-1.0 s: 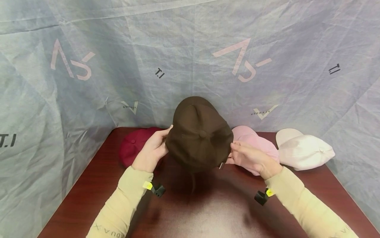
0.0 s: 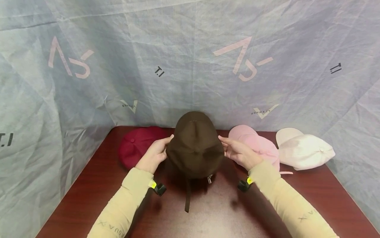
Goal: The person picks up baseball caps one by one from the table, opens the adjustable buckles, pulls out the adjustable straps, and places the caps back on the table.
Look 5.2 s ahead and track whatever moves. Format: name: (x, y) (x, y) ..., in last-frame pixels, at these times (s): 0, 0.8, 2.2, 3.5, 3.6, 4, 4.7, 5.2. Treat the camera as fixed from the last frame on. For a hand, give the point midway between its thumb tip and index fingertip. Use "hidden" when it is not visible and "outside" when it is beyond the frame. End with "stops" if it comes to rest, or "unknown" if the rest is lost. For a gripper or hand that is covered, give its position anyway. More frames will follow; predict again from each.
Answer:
dark brown baseball cap: (195, 146) (193, 151) (190, 155) stops
left hand: (175, 136) (176, 141) (174, 145) (187, 133) (194, 135) (211, 139) (233, 149) (238, 154)
right hand: (219, 138) (215, 145) (212, 149) (233, 143) (237, 142) (254, 138) (278, 140) (277, 140)

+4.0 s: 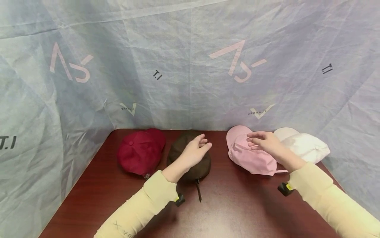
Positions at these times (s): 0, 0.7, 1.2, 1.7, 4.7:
left hand: (209, 139) (230, 148) (235, 154) (239, 155) (227, 149)
right hand: (250, 138) (273, 139) (273, 139) (271, 142) unknown

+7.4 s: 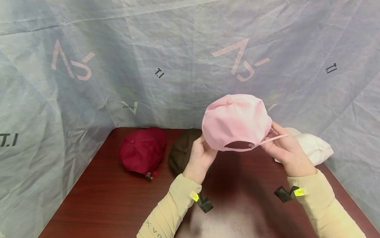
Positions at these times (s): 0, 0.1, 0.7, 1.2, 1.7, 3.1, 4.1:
pink baseball cap: hidden (234, 122) (228, 117) (231, 120) (235, 125) (238, 136) (234, 141)

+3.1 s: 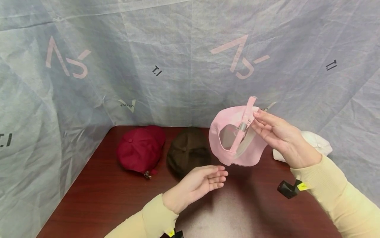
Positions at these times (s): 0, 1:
left hand: (222, 169) (219, 117)
right hand: (257, 111) (250, 117)

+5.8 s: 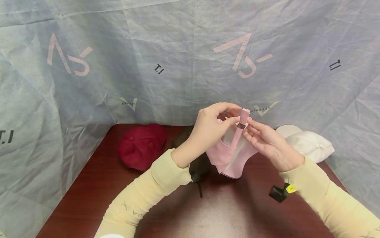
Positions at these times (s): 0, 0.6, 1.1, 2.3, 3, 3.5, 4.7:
pink baseball cap: (232, 145) (232, 140) (230, 137) (225, 134) (224, 133) (226, 132) (231, 132)
left hand: (241, 114) (234, 134) (240, 145) (227, 132) (225, 132) (224, 135) (226, 144)
right hand: (248, 118) (250, 114) (248, 112) (244, 113) (245, 112) (248, 111) (256, 108)

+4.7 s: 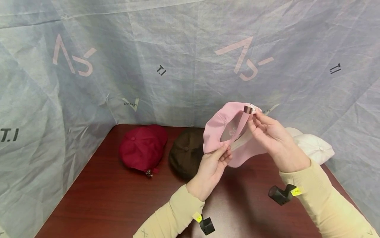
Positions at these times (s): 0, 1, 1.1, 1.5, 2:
left hand: (228, 146) (228, 160) (228, 164) (228, 167) (224, 158)
right hand: (258, 110) (260, 109) (261, 109) (260, 108) (271, 116)

